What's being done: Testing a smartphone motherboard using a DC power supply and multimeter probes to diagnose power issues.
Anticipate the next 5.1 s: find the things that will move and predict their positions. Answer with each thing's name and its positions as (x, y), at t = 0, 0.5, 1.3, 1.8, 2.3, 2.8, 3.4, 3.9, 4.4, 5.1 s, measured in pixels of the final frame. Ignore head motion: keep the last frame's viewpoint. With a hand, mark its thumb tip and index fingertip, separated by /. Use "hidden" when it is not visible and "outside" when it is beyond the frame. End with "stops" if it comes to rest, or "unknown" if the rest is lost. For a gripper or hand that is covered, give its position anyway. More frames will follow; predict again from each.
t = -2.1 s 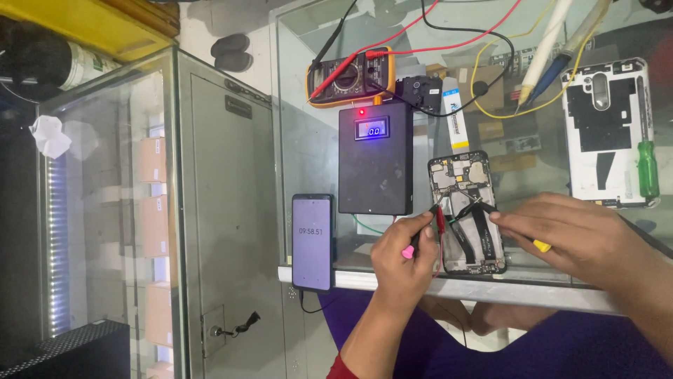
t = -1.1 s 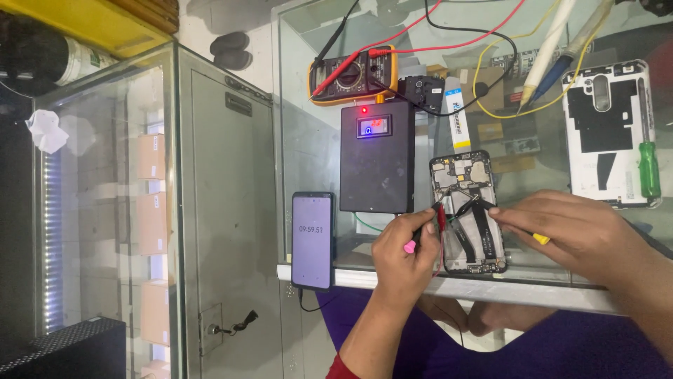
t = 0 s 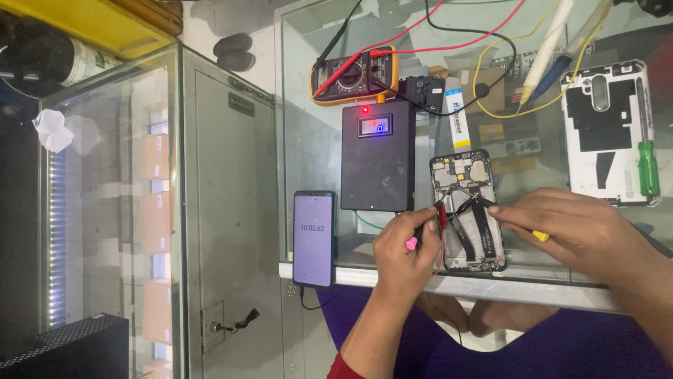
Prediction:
yellow-capped screwdriver probe with black clip: (508, 216) (508, 216) (507, 215) (507, 215) (506, 213) (523, 211) (514, 208) stops
right hand: (512, 232)/(496, 217) (510, 233)/(494, 216) (511, 234)/(494, 216) (511, 233)/(495, 216) (510, 232)/(495, 215) (506, 219)/(510, 209) stops

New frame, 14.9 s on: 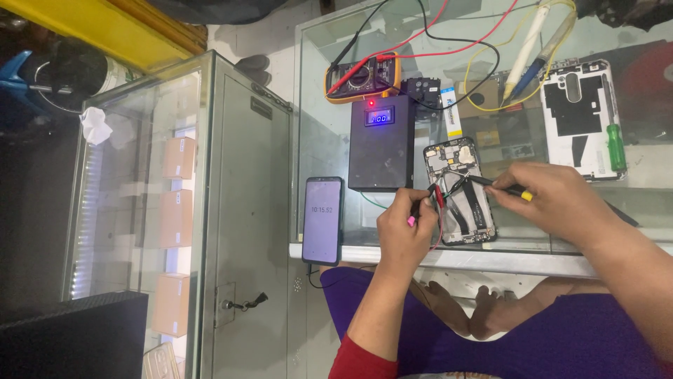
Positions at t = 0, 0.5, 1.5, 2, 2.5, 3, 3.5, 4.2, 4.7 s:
pink-capped screwdriver probe with red clip: (423, 201) (423, 201) (422, 200) (422, 200) (422, 200) (423, 200) (397, 201) (383, 244) (365, 266)
yellow-capped screwdriver probe with black clip: (497, 185) (497, 185) (497, 185) (497, 185) (498, 184) (497, 184) (496, 187) (476, 232) (435, 252)
left hand: (425, 204)/(425, 199) (425, 202)/(426, 199) (425, 203)/(426, 198) (424, 203)/(426, 199) (425, 203)/(426, 200) (425, 203)/(427, 199) (394, 204)/(395, 199) (389, 273)/(405, 251) (358, 288)/(369, 282)
right hand: (492, 196)/(504, 193) (492, 195)/(503, 193) (492, 195)/(504, 192) (492, 195)/(504, 192) (494, 195)/(503, 192) (493, 194)/(504, 192) (492, 197)/(500, 192) (471, 238)/(474, 228) (433, 266)/(434, 258)

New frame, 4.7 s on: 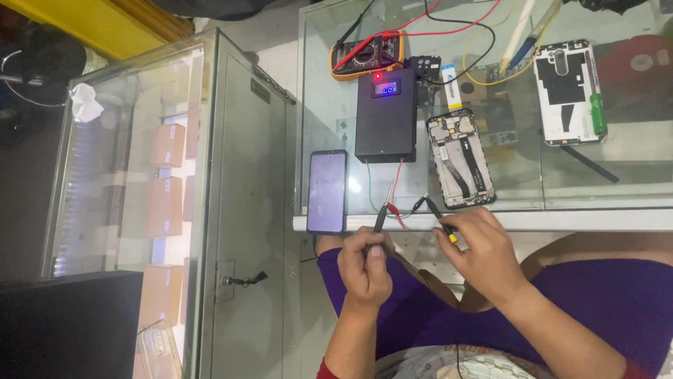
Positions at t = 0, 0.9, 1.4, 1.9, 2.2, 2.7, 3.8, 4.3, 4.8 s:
opened smartphone with exposed motherboard: (461, 159) (461, 160) (478, 161) (509, 132) (532, 117) (539, 117) (532, 134) (487, 182) (485, 185)
pink-capped screwdriver probe with red clip: (379, 224) (383, 223) (388, 221) (382, 222) (383, 220) (393, 215) (388, 215) (373, 215) (371, 158)
left hand: (373, 244)/(383, 239) (377, 244)/(385, 240) (383, 243)/(389, 239) (377, 244)/(384, 238) (377, 243)/(385, 237) (387, 239)/(396, 234) (386, 237)/(383, 228) (373, 228)/(367, 217) (365, 171)/(367, 168)
right hand: (438, 231)/(440, 222) (484, 211)/(482, 188) (485, 214)/(519, 173) (556, 158)/(554, 162) (582, 152)/(556, 143) (584, 162)/(556, 154) (564, 188)/(564, 161) (561, 232)/(520, 193) (510, 225)/(526, 172)

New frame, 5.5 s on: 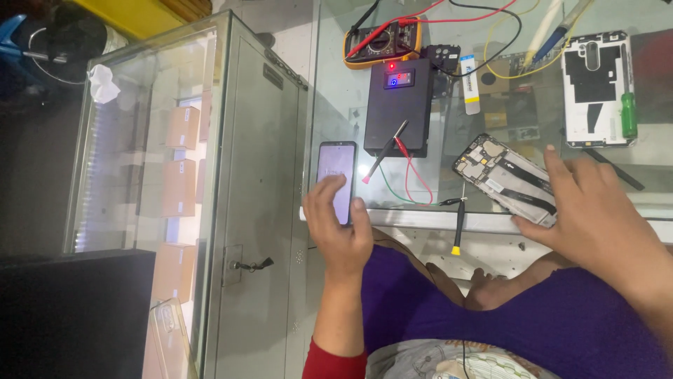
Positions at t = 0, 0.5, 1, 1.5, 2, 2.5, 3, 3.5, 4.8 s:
opened smartphone with exposed motherboard: (508, 183) (536, 180) (514, 232) (512, 229) (507, 183) (491, 172) (486, 163) (467, 185) (521, 166)
small black SIM tray: hidden hidden hidden hidden hidden (547, 148) (547, 133) (611, 150) hidden
left hand: (353, 199)/(344, 181) (510, 240)/(510, 210) (474, 245)/(484, 248) (474, 237)/(486, 237) (475, 196)/(489, 193) (453, 186)/(466, 181) (451, 181)/(462, 172) (435, 192)/(453, 195) (509, 182)/(502, 180)
right hand: (518, 222)/(550, 147) (535, 222)/(613, 146) (590, 231)/(590, 198) (567, 217)/(562, 211) (546, 165)/(546, 159) (546, 149)/(541, 149) (555, 132)/(551, 135) (626, 150)/(614, 159) (607, 188)/(606, 184)

